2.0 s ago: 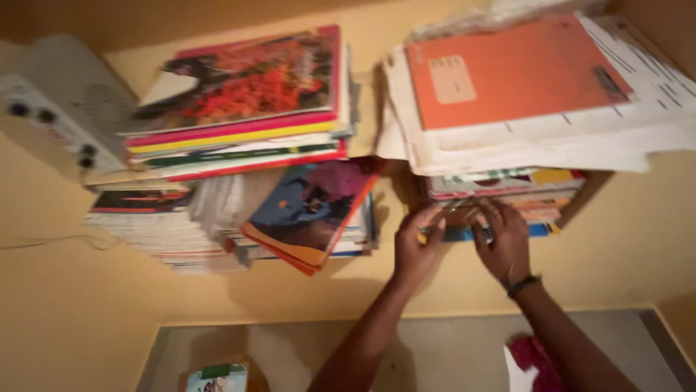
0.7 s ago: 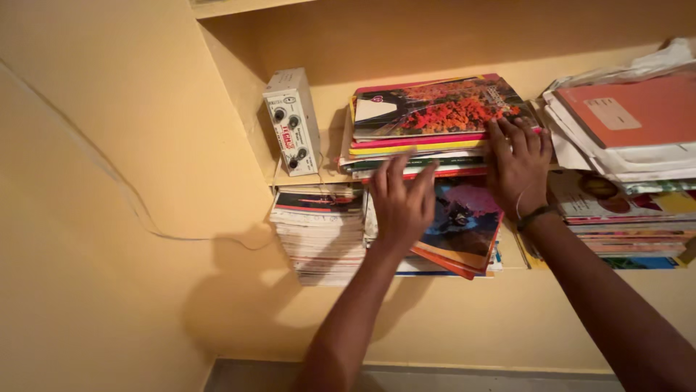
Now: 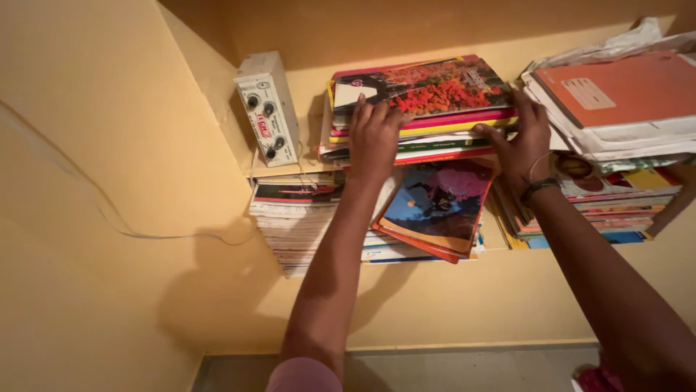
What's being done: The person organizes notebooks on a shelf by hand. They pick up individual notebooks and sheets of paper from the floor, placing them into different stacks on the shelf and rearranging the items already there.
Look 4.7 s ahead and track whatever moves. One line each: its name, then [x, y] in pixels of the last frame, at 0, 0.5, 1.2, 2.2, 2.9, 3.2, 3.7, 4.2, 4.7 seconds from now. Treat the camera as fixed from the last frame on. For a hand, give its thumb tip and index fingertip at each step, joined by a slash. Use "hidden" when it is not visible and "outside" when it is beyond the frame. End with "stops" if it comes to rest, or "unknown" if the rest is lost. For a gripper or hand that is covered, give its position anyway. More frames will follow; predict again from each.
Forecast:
notebook with red autumn trees cover: [422, 91] [459, 147] [594, 278] [613, 196] [626, 192] [607, 183] stops
left hand: [407, 120]/[400, 116] [424, 191]/[425, 178] [531, 302]/[535, 277] [557, 218]/[519, 191] [572, 209]/[536, 186] [581, 232]/[578, 224] [472, 215]/[470, 205] [418, 222]/[417, 216] [402, 184]/[399, 172]
right hand: [479, 128]/[513, 88] [565, 168]/[537, 167] [690, 354]/[650, 326] [673, 221]/[655, 211] [634, 239]/[633, 222] [571, 248]/[558, 232] [488, 190]/[484, 181] [425, 139]/[431, 104] [411, 139]/[433, 109]

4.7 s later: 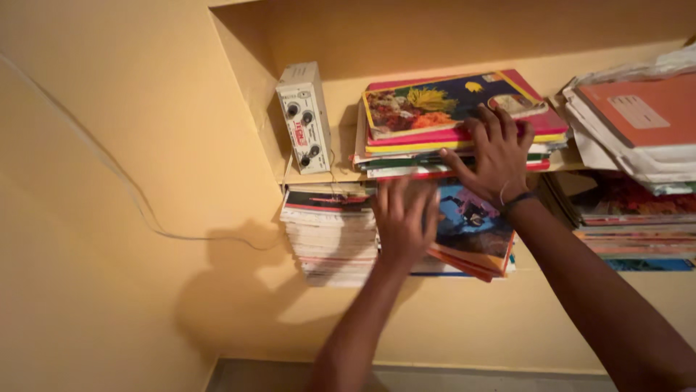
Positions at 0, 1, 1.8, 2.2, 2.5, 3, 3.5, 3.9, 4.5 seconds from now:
yellow-bordered coral reef notebook: [451, 103] [457, 103] [529, 301] [617, 358] [648, 386] [684, 330] [693, 352] [584, 302] [552, 318]
left hand: [435, 200]/[431, 188] [405, 132]/[403, 134] [450, 335]/[452, 332] [519, 335]/[511, 301] [547, 333]/[538, 306] [600, 348]/[577, 324] [625, 354]/[613, 318] [553, 315]/[547, 292] [525, 342]/[513, 316]
right hand: [444, 153]/[469, 123] [470, 140]/[499, 94] [682, 308]/[605, 278] outside outside outside outside/[683, 329] [634, 272]/[625, 259] [570, 264]/[554, 257]

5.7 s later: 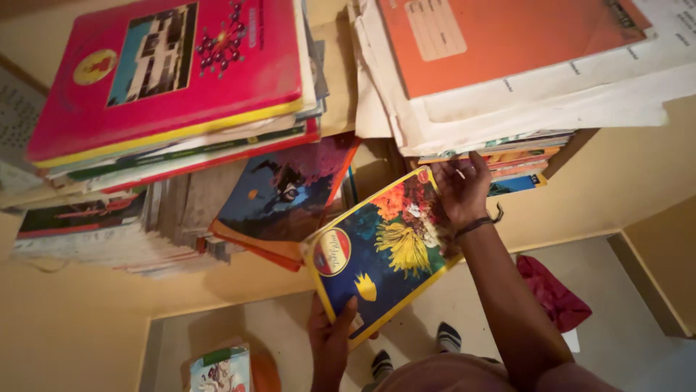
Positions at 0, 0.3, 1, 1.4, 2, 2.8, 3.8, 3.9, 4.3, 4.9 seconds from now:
yellow-bordered coral reef notebook: [383, 250] [417, 249] [463, 171] [468, 170] hidden hidden hidden hidden [462, 169] hidden
left hand: [353, 300]/[343, 281] [377, 282]/[367, 257] [394, 153]/[385, 143] [389, 156]/[378, 150] [393, 156]/[397, 154] [404, 179]/[402, 172] [404, 201]/[396, 190] [405, 195]/[398, 184] [426, 177]/[419, 169] [409, 175]/[396, 158]
right hand: [480, 149]/[457, 156] [523, 130]/[483, 128] [486, 155]/[464, 157] [522, 158]/[516, 161] [539, 151]/[533, 152] [527, 163]/[525, 168] [503, 176]/[500, 176] [503, 174]/[498, 176] [492, 165]/[530, 157] [499, 168]/[510, 156]

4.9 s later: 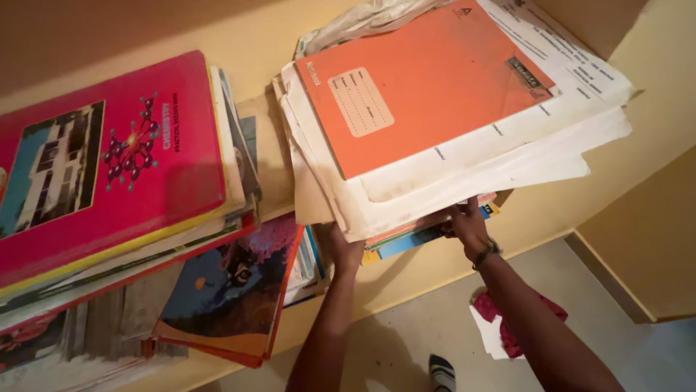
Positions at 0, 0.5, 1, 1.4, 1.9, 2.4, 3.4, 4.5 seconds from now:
pink and yellow hardcover record books: [78, 166] [78, 166] [78, 166] [78, 166] [78, 166] [78, 166] [98, 154] [206, 294]
left hand: [367, 226]/[351, 212] [397, 248]/[356, 219] [311, 326]/[309, 315] [256, 371]/[255, 362] [286, 389]/outside outside outside outside
right hand: [450, 207]/[458, 193] [438, 224]/[467, 204] [352, 280]/[349, 259] [293, 310]/[288, 290] [318, 338]/[310, 319] [280, 288]/[272, 258] [208, 234]/[252, 179] [280, 331]/[167, 258]

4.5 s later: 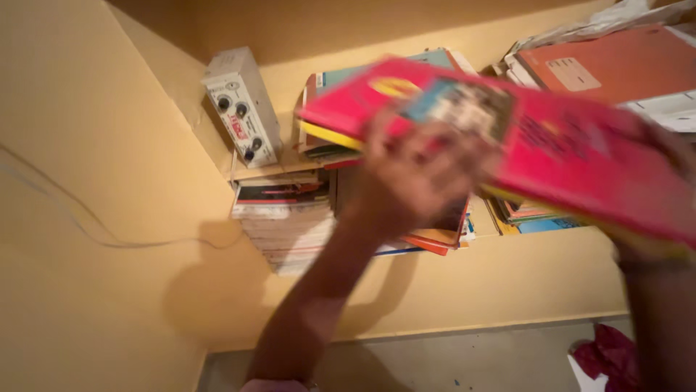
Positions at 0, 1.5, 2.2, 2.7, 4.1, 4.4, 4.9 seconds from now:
pink and yellow hardcover record books: [500, 142] [567, 372] [565, 355] [637, 360] [611, 343] [575, 345] [499, 355]
left hand: [467, 172]/[491, 156] [557, 334]/[545, 303] [547, 307]/[553, 277] [530, 344]/[472, 321] [524, 349]/[513, 326] [502, 354]/[492, 322] [430, 325]/[434, 319]
right hand: [634, 81]/[539, 86] outside/[631, 343] [648, 374]/[625, 361] outside [666, 374]/[655, 348] outside/[640, 366] [572, 367]/[551, 364]

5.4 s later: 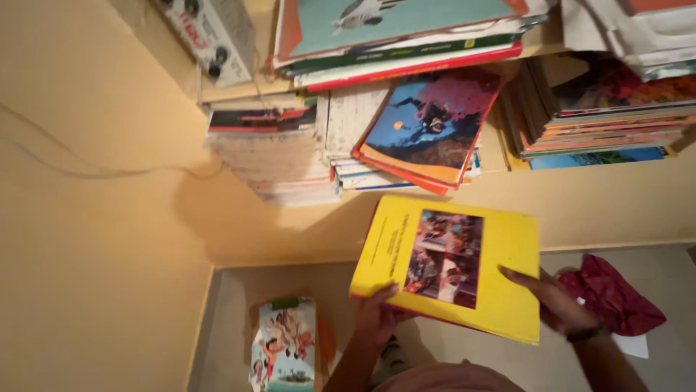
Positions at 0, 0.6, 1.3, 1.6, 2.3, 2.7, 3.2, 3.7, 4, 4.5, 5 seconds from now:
pink and yellow hardcover record books: [448, 264] [419, 266] [490, 241] [477, 247] [484, 229] [521, 228] [461, 270] [446, 286] [446, 281] [461, 267] [453, 258]
orange-edged scuba diver notebooks: [430, 125] [434, 119] [416, 253] [405, 283] [423, 272] [446, 262] [622, 202] [642, 127] [662, 120] [658, 131] [660, 121]
left hand: [391, 288]/[398, 275] [372, 297]/[372, 282] [382, 284]/[387, 271] [382, 296]/[389, 284] [383, 319]/[385, 298] [395, 304]/[400, 283] [400, 285]/[407, 266] [405, 311]/[407, 297] [414, 332]/[413, 319] [423, 311]/[422, 296] [410, 298]/[411, 282]
right hand: [510, 274]/[499, 266] [463, 154]/[445, 160] [457, 306]/[453, 275] [458, 307]/[458, 274] [503, 297]/[495, 291] [510, 309]/[528, 283] outside outside outside outside [572, 213]/[537, 226]

